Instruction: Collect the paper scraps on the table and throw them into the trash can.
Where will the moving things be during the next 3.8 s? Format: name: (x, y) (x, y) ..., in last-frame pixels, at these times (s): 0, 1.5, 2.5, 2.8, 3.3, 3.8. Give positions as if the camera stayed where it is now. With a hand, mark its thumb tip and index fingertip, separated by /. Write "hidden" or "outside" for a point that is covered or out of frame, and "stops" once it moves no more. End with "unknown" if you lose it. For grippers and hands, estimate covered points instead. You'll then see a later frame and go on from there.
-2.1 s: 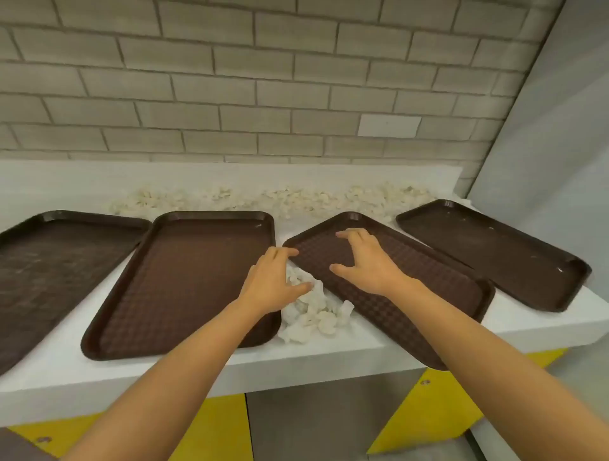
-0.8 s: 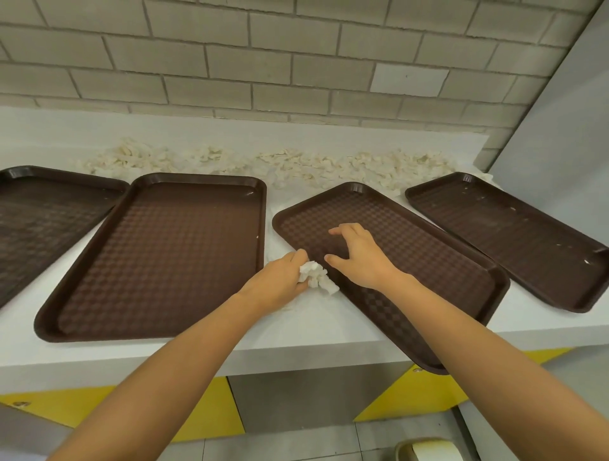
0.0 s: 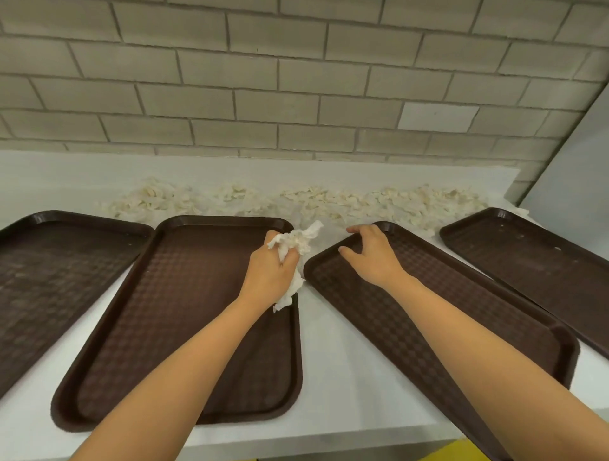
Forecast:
large wad of white paper scraps: (295, 247) (272, 227) (307, 242) (355, 300) (551, 423) outside
small bunch of white paper scraps: hidden (302, 219) (358, 231) (406, 289) (591, 403) outside
left hand: (293, 243)/(288, 242) (274, 220)/(273, 232) (307, 236)/(307, 250) (351, 288)/(353, 302) (522, 399)/(509, 407) outside
right hand: (340, 246)/(347, 229) (301, 220)/(305, 218) (360, 238)/(357, 236) (411, 296)/(406, 294) (589, 410)/(597, 415) outside

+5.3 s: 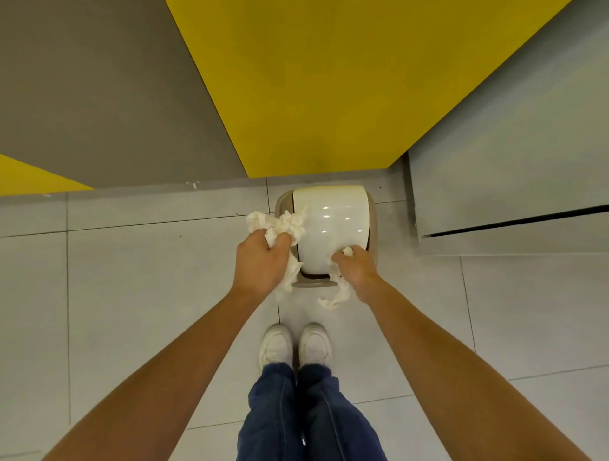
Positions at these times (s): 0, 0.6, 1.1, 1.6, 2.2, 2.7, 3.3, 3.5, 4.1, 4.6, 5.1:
large wad of white paper scraps: (281, 233) (303, 246) (326, 254) (329, 256) hidden hidden hidden hidden hidden hidden hidden
small bunch of white paper scraps: (340, 280) (337, 246) hidden hidden hidden hidden hidden hidden hidden hidden hidden
white trash can swing lid: (331, 229) (337, 207) (333, 206) (331, 206) (332, 217) (332, 241) (332, 241) (332, 241) (332, 241) hidden hidden
left hand: (282, 230)/(283, 248) (303, 245)/(302, 261) (326, 254)/(326, 260) (324, 245)/(320, 247) (335, 256)/(330, 258) (333, 267)/(325, 251) unknown
right hand: (335, 256)/(338, 253) (342, 233)/(333, 238) (347, 237)/(337, 239) (351, 234)/(345, 239) (359, 240)/(355, 243) (359, 243)/(354, 241) unknown

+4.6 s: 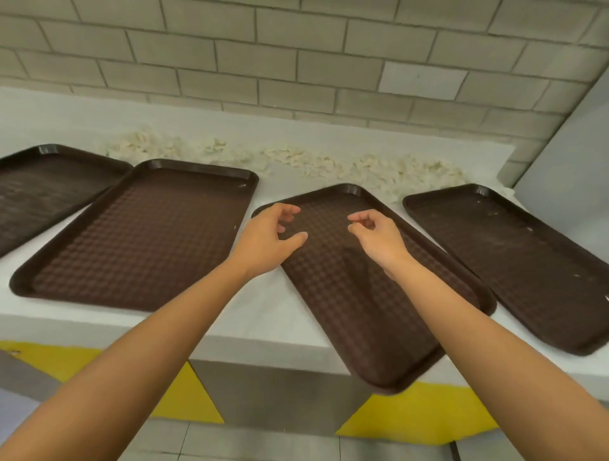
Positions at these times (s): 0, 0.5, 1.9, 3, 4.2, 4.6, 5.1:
small bunch of white paper scraps: hidden hidden (298, 160) (332, 168) (288, 159) (278, 172) (288, 226)
small bunch of white paper scraps: hidden hidden (324, 164) (361, 168) (330, 171) (323, 182) (333, 230)
left hand: (307, 230)/(299, 206) (275, 180)/(275, 166) (303, 161)/(303, 153) (334, 163)/(330, 169) (291, 158)/(278, 161) (284, 171)/(267, 176) (296, 221)/(284, 235)
right hand: (351, 222)/(347, 215) (307, 178)/(311, 170) (335, 164)/(325, 161) (361, 164)/(361, 167) (329, 177)/(330, 177) (320, 186)/(321, 188) (329, 229)/(327, 239)

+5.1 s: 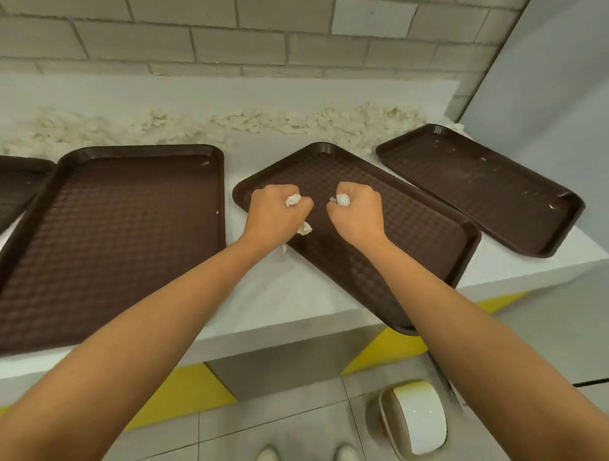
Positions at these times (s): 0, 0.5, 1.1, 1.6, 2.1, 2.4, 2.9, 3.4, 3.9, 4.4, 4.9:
small bunch of white paper scraps: (295, 204) (385, 281) (497, 423) (497, 449) (449, 440) (418, 446) (415, 444) (434, 437) hidden hidden hidden
small bunch of white paper scraps: (343, 200) (441, 272) (543, 403) (542, 431) (481, 435) (443, 440) (421, 436) hidden hidden hidden hidden
white trash can swing lid: (421, 417) (421, 417) (421, 417) (421, 417) (421, 417) (421, 417) (419, 397) (419, 399) (420, 399) (428, 411) (431, 423)
left hand: (302, 197)/(293, 216) (387, 271)/(385, 298) (497, 410)/(505, 449) (494, 440)/outside (449, 434)/(455, 452) (416, 442)/(423, 456) (415, 441)/(418, 454) (437, 433)/(433, 431) (425, 440)/(421, 424) (434, 442)/(431, 434) (475, 450)/(463, 433)
right hand: (334, 200)/(342, 210) (426, 272)/(451, 288) (519, 399)/(567, 427) (529, 433)/(558, 446) (480, 439)/(475, 437) (438, 437)/(432, 439) (422, 424)/(421, 427) (434, 425)/(430, 428) (436, 423)/(435, 427) (444, 430)/(439, 437) (479, 432)/(466, 418)

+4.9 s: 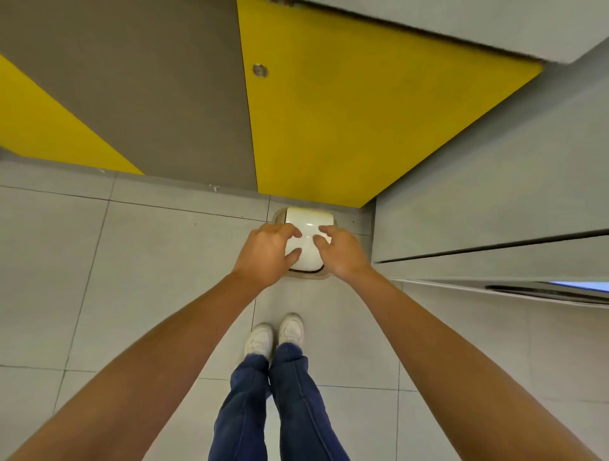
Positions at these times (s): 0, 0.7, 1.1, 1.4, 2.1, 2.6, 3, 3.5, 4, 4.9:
left hand: (298, 246)/(298, 231) outside unknown
right hand: (315, 234)/(318, 224) outside unknown

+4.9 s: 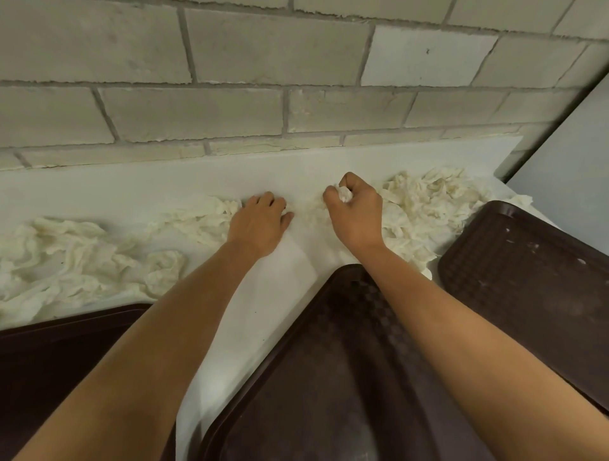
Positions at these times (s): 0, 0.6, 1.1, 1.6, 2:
bunch of white paper strips: (228, 214) (265, 203) (252, 187) (262, 214) (299, 277)
bunch of white paper scraps: (344, 195) (335, 201) (322, 203) (348, 236) (404, 321)
left hand: (289, 208)/(278, 206) (281, 188)/(264, 210) (259, 177)/(241, 210) (285, 213)/(270, 258) (352, 314)/(340, 412)
right hand: (330, 188)/(344, 201) (323, 197)/(337, 208) (312, 210)/(326, 218) (337, 245)/(361, 266) (408, 332)/(463, 385)

